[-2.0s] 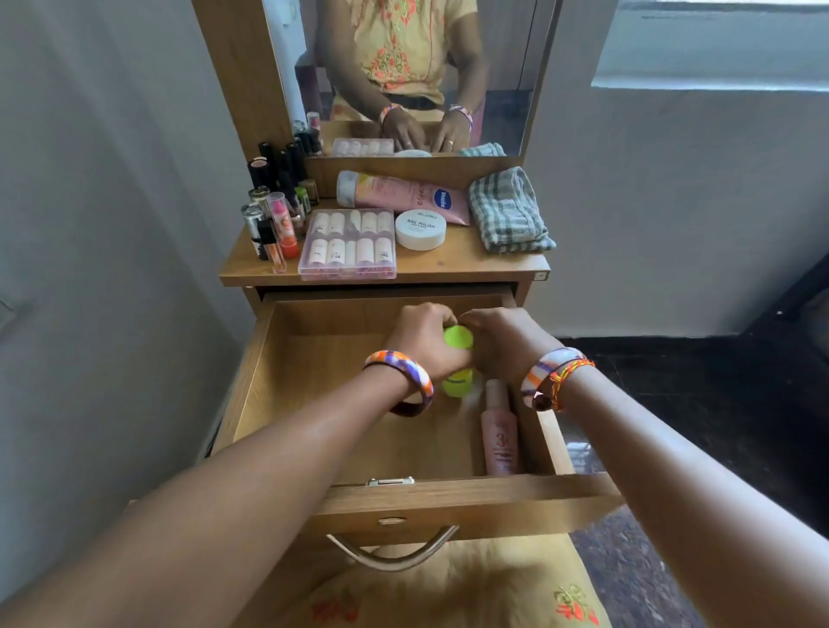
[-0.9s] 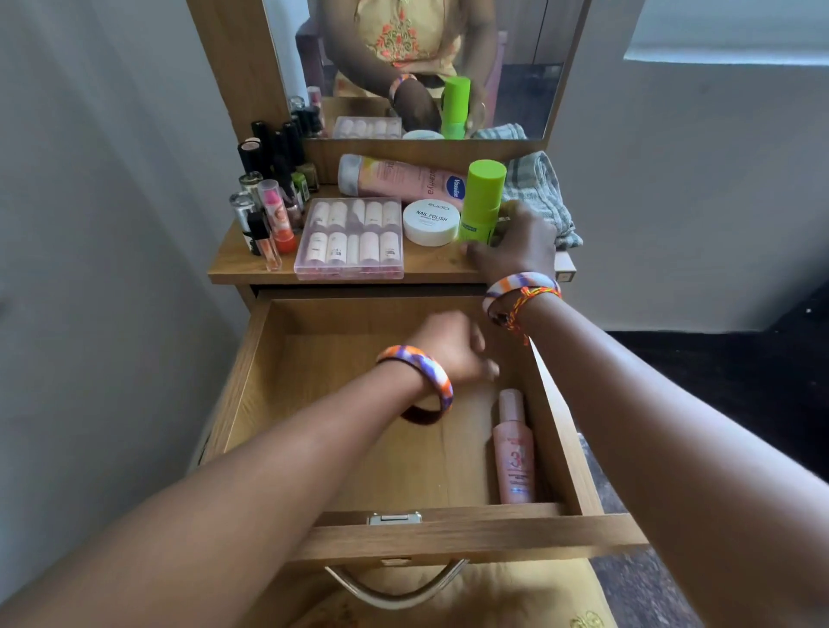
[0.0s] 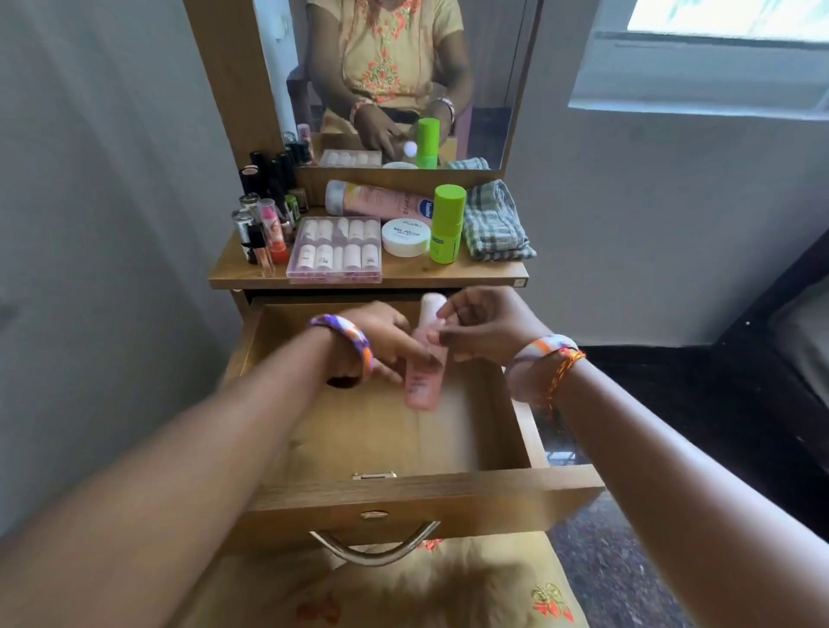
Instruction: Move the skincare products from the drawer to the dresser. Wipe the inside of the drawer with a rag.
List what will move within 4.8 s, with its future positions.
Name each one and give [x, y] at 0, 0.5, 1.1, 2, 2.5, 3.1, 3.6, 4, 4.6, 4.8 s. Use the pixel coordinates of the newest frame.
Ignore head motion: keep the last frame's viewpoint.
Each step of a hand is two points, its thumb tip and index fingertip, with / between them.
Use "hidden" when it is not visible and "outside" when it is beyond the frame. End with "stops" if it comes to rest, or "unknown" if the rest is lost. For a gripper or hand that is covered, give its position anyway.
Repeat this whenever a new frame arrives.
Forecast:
small pink spray bottle: [426, 356] [346, 228] [364, 230] [345, 229] stops
checkered rag: [495, 221] [495, 221] [495, 221] [497, 223] [503, 322] [421, 313] [381, 337] [382, 391] [333, 393] [441, 389]
left hand: [432, 365]/[423, 355] [361, 218]/[338, 240] [352, 231]/[352, 229] [487, 286]/[490, 265] [493, 336]/[484, 316] [373, 254]/[360, 246] [336, 264]/[343, 241] [343, 385]/[350, 367] [263, 351]/[234, 350] [254, 357]/[240, 353]
right hand: [428, 341]/[441, 326] [344, 259]/[351, 224] [357, 241]/[363, 215] [514, 253]/[503, 224] [503, 272]/[513, 284] [430, 229]/[436, 233] [425, 258]/[420, 236] [434, 391]/[427, 378] [321, 408]/[324, 364] [416, 387]/[436, 373]

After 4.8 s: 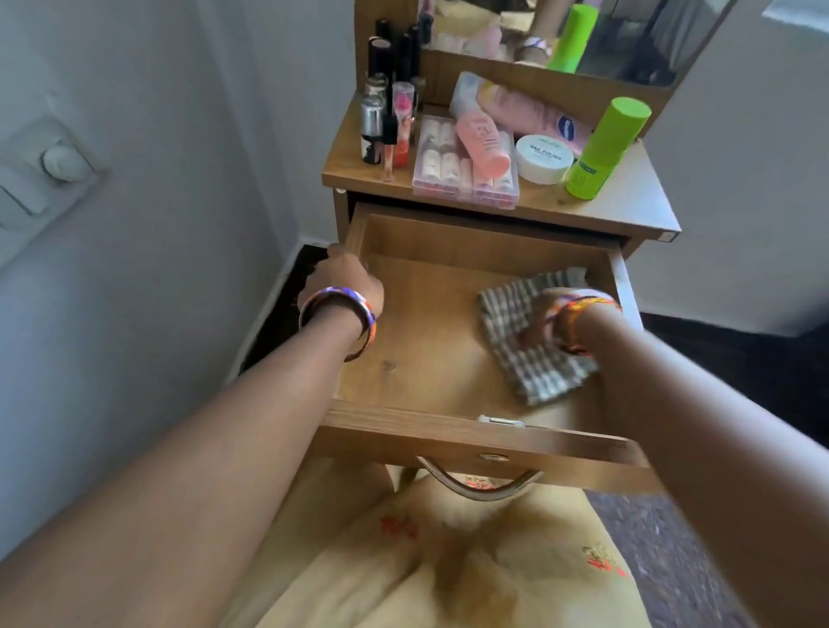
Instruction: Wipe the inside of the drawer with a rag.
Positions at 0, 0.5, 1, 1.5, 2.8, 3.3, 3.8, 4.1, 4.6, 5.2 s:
checkered rag: [538, 337] [414, 332] [415, 318] [414, 296] hidden hidden [594, 414] [506, 398] [531, 339] [588, 350]
left hand: [356, 268]/[338, 261] [347, 236]/[346, 257] [344, 242]/[345, 257] [346, 244]/[342, 260] [350, 251]/[344, 268] [351, 250]/[339, 266] [351, 251]/[341, 269] [350, 251]/[342, 271] [448, 264]/[449, 240] [508, 339]/[505, 337]
right hand: [515, 330]/[532, 319] [387, 373]/[374, 307] [406, 363]/[390, 344] [377, 315]/[381, 267] unknown

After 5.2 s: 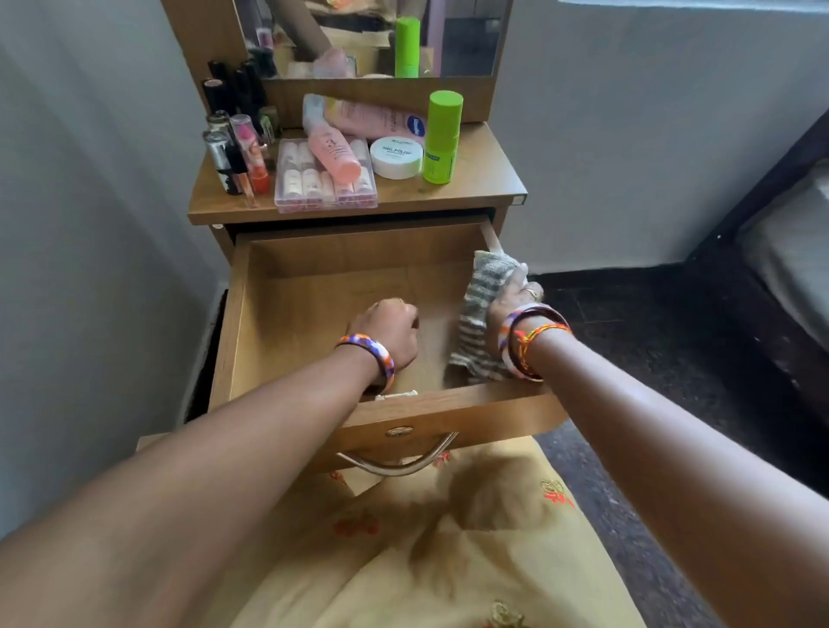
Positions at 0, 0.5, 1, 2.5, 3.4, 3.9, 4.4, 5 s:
checkered rag: [487, 315] [470, 249] [496, 271] [383, 259] [424, 243] [257, 267] [260, 392] [295, 386]
left hand: [410, 323]/[411, 323] [400, 326]/[403, 329] [396, 330]/[405, 336] [255, 317]/[229, 301] [240, 285]/[230, 292] [194, 279]/[217, 297] [226, 278]/[236, 304] [252, 312]/[240, 302]
right hand: [486, 327]/[507, 301] [488, 235]/[503, 208] [488, 305]/[485, 254] [350, 264]/[382, 230] [413, 316]/[419, 309] [264, 278]/[234, 240] [268, 380]/[208, 378] [244, 396]/[211, 393]

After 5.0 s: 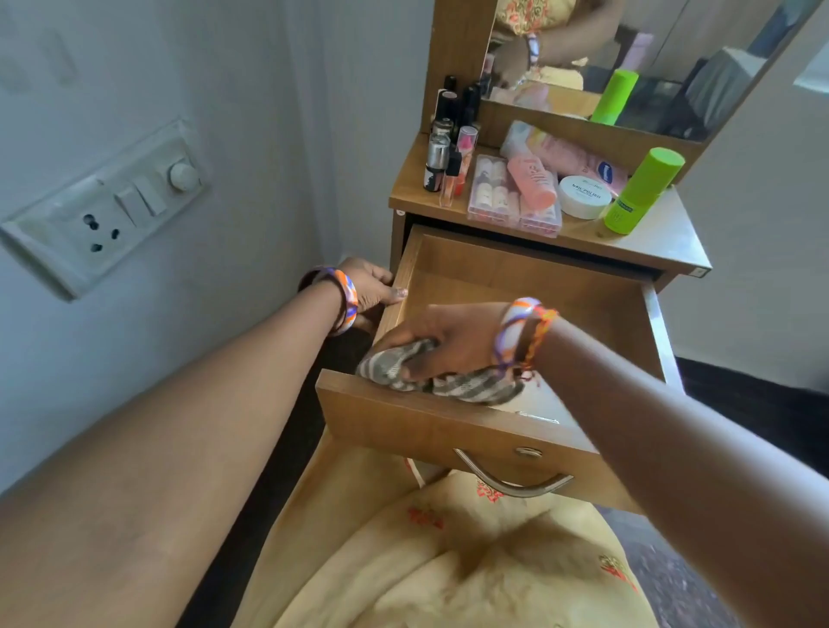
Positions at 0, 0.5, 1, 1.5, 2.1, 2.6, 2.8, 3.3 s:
checkered rag: [438, 375] [619, 417] [508, 363] [507, 357] [493, 359] [515, 361] [479, 337] [551, 336]
left hand: [409, 297]/[395, 284] [438, 301]/[436, 264] [402, 303]/[380, 288] [400, 304]/[386, 299] stops
right hand: [404, 368]/[372, 355] [564, 408]/[559, 412] [492, 311]/[502, 336] [508, 351]/[530, 329] [522, 348]/[533, 335] [539, 331]/[576, 314] [450, 355]/[456, 331] [513, 328]/[523, 333]

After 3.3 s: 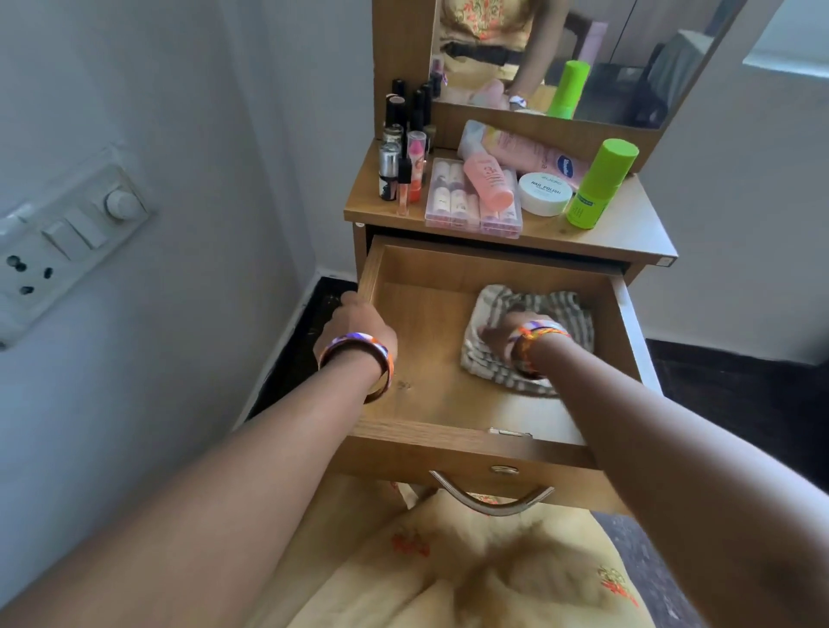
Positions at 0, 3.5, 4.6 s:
checkered rag: [525, 337] [511, 275] [579, 415]
left hand: [369, 321]/[352, 309] [371, 297]/[362, 311] [395, 270]/[403, 274]
right hand: [486, 332]/[498, 336] [500, 272]/[530, 267] [564, 394]/[544, 409]

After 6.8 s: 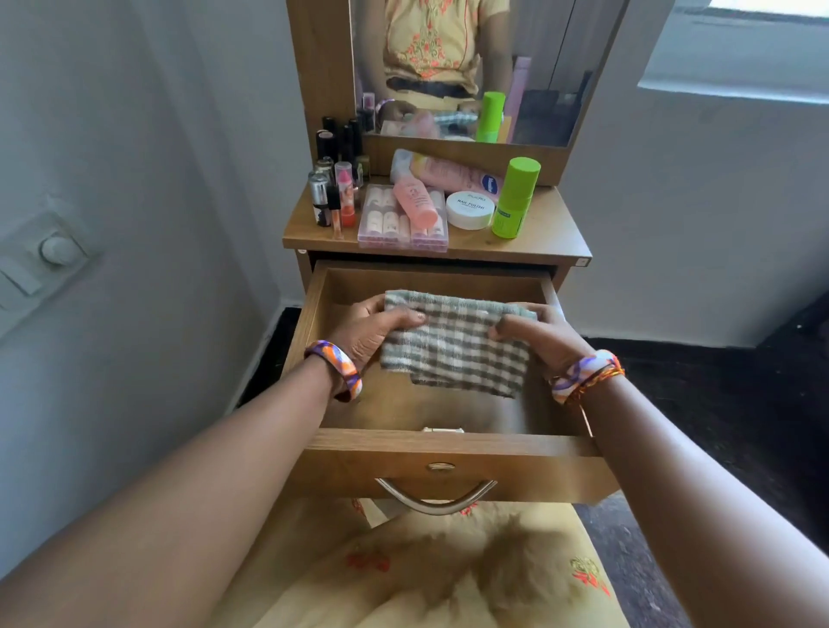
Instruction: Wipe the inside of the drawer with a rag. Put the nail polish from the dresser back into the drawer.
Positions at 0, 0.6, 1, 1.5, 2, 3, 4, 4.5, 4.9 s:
checkered rag: [456, 342] [625, 196] [557, 221] [549, 204] [553, 197] [562, 183] stops
orange nail polish bottle: hidden hidden hidden hidden hidden hidden [332, 123] [333, 72] [350, 209]
beige nail polish bottle: hidden hidden hidden hidden hidden [360, 157] [367, 125] [378, 84] [404, 257]
left hand: [423, 319]/[425, 309] [616, 195]/[609, 214] [574, 243]/[551, 233] [585, 240]/[561, 222] [527, 201]/[534, 202] [319, 102]/[310, 115] [319, 74]/[315, 79] outside [358, 146]/[347, 141]
right hand: [485, 335]/[481, 326] [662, 199]/[650, 186] [575, 251]/[609, 208] [561, 219]/[577, 207] [541, 174]/[525, 158] [361, 126]/[359, 112] [368, 85]/[362, 79] [375, 20]/[373, 17] [401, 210]/[399, 196]

